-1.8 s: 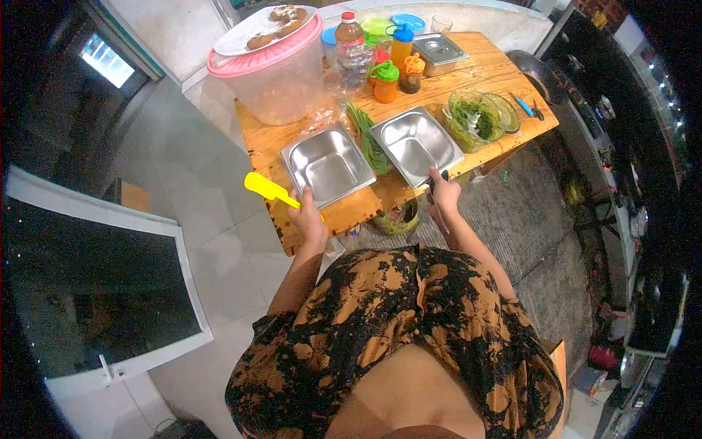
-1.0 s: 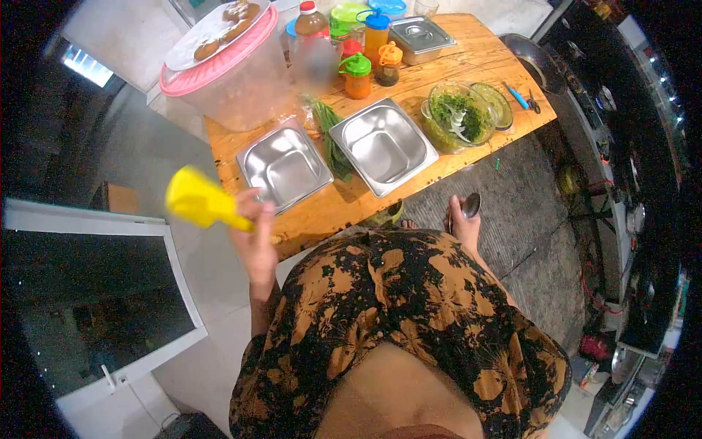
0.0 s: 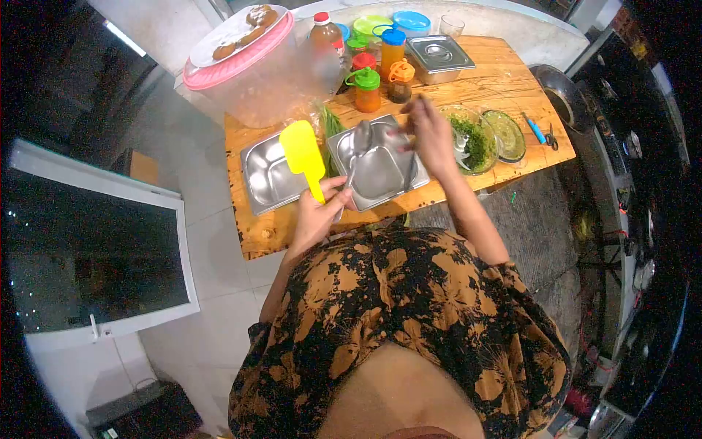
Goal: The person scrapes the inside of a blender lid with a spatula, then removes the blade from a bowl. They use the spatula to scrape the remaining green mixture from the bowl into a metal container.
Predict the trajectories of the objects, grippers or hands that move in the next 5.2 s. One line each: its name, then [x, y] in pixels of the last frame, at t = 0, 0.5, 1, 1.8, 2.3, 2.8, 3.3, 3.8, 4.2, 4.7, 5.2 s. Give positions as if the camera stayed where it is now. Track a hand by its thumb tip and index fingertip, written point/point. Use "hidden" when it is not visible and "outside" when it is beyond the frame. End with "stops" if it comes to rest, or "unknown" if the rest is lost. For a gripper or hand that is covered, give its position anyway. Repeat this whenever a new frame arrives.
yellow spatula: [307, 161] [294, 163] [311, 171] [340, 182] [357, 168] [375, 159] [369, 149] [365, 165] [455, 165] [533, 177] [564, 163]
metal spoon: [411, 162] [421, 178] [534, 119] [444, 93] [454, 96] stops
long metal spoon: [355, 162] [342, 154] [362, 159] [383, 171] [411, 141] [468, 186] [435, 188] [418, 160] [425, 167] stops
left hand: [349, 188]/[347, 176] [338, 178]/[335, 166] [357, 186]/[351, 179] [380, 195]/[374, 186] [405, 162]/[402, 161] [415, 171]/[418, 172] [392, 174]/[384, 167] [382, 189]/[378, 185] [436, 171]/[443, 192] [524, 173]/[517, 199] [517, 169]/[514, 171]
right hand: [415, 98]/[409, 106] [432, 195]/[414, 192] [535, 127]/[535, 128] [458, 89]/[452, 86] [440, 155]/[427, 163] [478, 191]/[474, 193] [445, 207]/[435, 186] [416, 194]/[418, 166] [459, 206]/[446, 195] [533, 182]/[525, 181] [568, 160]/[561, 162]

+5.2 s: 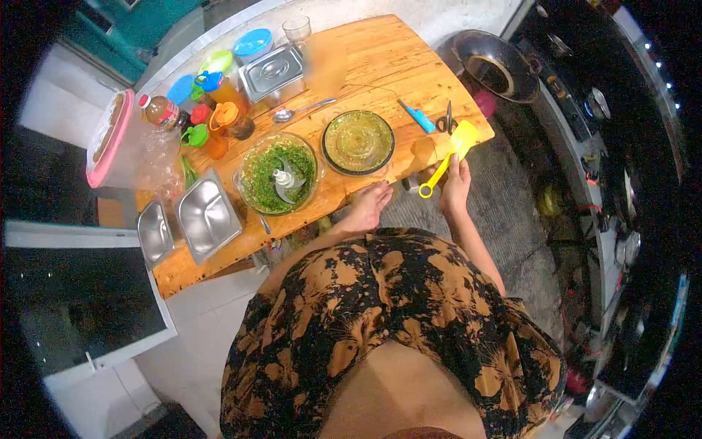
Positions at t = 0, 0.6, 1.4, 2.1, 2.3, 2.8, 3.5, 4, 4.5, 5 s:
yellow spatula: [451, 156] [465, 163] [337, 113] [156, 183] [172, 191] [191, 221] [185, 223] [186, 210] [178, 204] [165, 208]
clear round blender lid with dark rim: [358, 142] [356, 140] [174, 194] [172, 214] [172, 210] [180, 208] [179, 209] [179, 210] [186, 213] [188, 212]
left hand: [382, 179]/[383, 179] [377, 164]/[376, 163] [177, 250]/[180, 240] [156, 254]/[160, 243] [159, 249]/[164, 239] [171, 256]/[169, 242] [175, 255]/[175, 244] [176, 257]/[175, 244] [178, 258]/[178, 243] [169, 253]/[170, 236]
right hand: [456, 152]/[448, 155] [466, 160]/[461, 160] [365, 134]/[360, 123] [187, 176]/[162, 169] [210, 207]/[184, 187] [215, 249]/[204, 229] [207, 246]/[195, 227] [210, 241]/[197, 221] [207, 237]/[191, 217] [209, 228]/[177, 214]

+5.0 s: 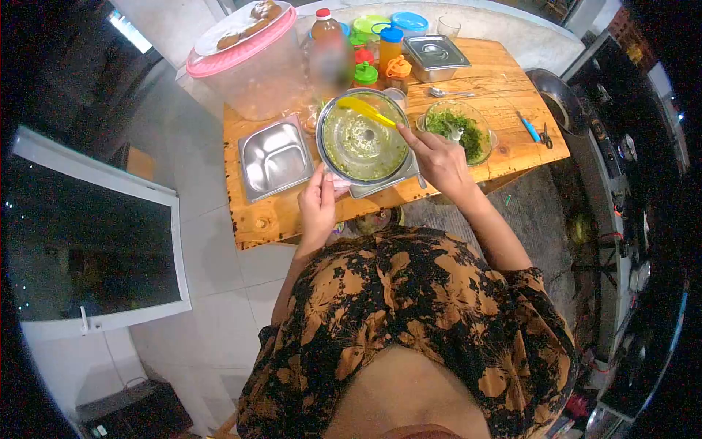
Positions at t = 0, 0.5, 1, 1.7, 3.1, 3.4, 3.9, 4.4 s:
yellow spatula: [371, 113] [370, 118] [393, 109] [363, 148] [384, 113] [378, 120] [381, 102] [361, 128]
clear round blender lid with dark rim: [364, 136] [370, 139] [372, 143] [368, 147] [374, 143] [375, 146] [370, 142] [369, 145]
left hand: [328, 172]/[327, 156] [319, 158]/[325, 147] [317, 158]/[324, 147] [312, 150]/[320, 141] [323, 154]/[329, 142] [323, 151]/[332, 140] [313, 146]/[321, 138] [312, 146]/[322, 136]
right hand: [422, 151]/[403, 120] [428, 139]/[398, 122] [446, 137]/[424, 111] [428, 145]/[394, 136] [441, 133]/[416, 111] [436, 127]/[410, 112] [443, 106]/[414, 90] [423, 125]/[394, 113]

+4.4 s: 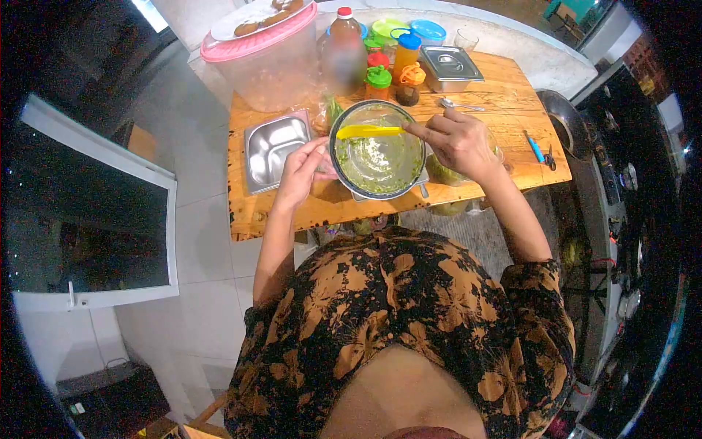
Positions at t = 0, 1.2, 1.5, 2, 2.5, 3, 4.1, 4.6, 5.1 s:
yellow spatula: [372, 132] [371, 129] [387, 111] [379, 118] [375, 133] [381, 151] [382, 141] [378, 132] [373, 133]
clear round blender lid with dark rim: [377, 149] [375, 133] [373, 128] [378, 123] [380, 123] [380, 129] [364, 114] stops
left hand: [320, 144]/[331, 135] [320, 137]/[324, 126] [321, 136]/[325, 124] [326, 138]/[328, 124] [323, 133]/[326, 120] [325, 130]/[329, 117] [318, 131]/[318, 117] stops
right hand: [434, 136]/[407, 120] [431, 133]/[410, 119] [431, 132]/[424, 115] [419, 140]/[415, 128] [429, 142]/[413, 127] [428, 146]/[409, 136] [430, 173]/[414, 148] [422, 172]/[408, 144] [421, 165]/[407, 139]

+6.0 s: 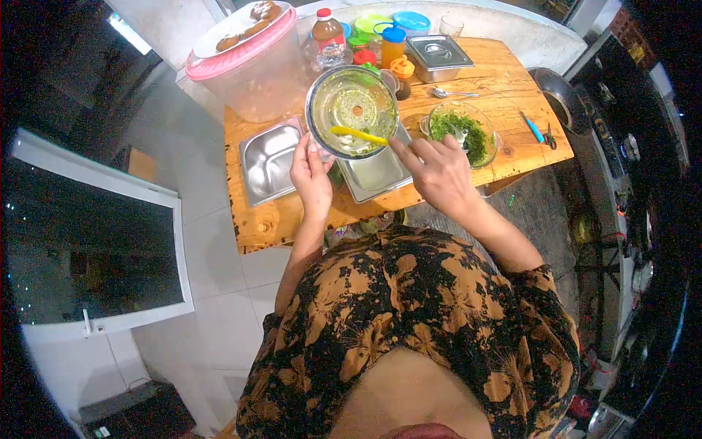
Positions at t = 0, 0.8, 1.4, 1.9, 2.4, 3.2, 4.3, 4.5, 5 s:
yellow spatula: [361, 135] [379, 134] [383, 155] [379, 154] [369, 132] [380, 155] [399, 159] [395, 137] [376, 126]
clear round blender lid with dark rim: [352, 112] [370, 117] [375, 123] [371, 122] [376, 120] [378, 122] [369, 118] [366, 117] [362, 118]
left hand: [312, 142]/[309, 130] [318, 138]/[319, 125] [321, 140]/[323, 127] [319, 140]/[321, 127] [321, 139]/[324, 126] [320, 128]/[326, 117] [329, 101]/[332, 95] [323, 103]/[327, 99] [320, 110]/[325, 106]
right hand: [413, 163]/[396, 139] [438, 141]/[415, 125] [438, 158]/[413, 143] [434, 164]/[410, 147] [423, 148]/[405, 127] [434, 153]/[412, 140] [438, 180]/[418, 158] [453, 162]/[433, 139] [432, 152]/[411, 128]

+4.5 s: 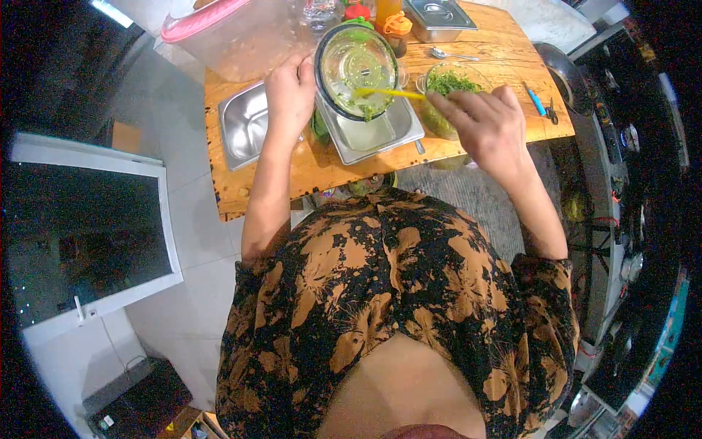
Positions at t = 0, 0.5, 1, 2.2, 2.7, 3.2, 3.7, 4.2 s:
yellow spatula: [389, 93] [368, 80] [376, 94] [339, 81] [374, 93] [376, 54] [377, 60] [377, 72]
clear round blender lid with dark rim: [356, 71] [352, 72] [342, 68] [341, 58] [340, 63] [344, 69] stops
left hand: [308, 56]/[313, 52] [304, 63]/[310, 59] [291, 66]/[294, 61] [296, 73]/[294, 61] [287, 68]/[286, 59] [292, 68]/[291, 60] stops
right hand: [454, 124]/[434, 97] [430, 112]/[408, 84] [439, 127]/[415, 99] [387, 127]/[373, 95] [425, 112]/[407, 95] [431, 87]/[412, 63] [431, 103]/[413, 74] [431, 119]/[412, 87]

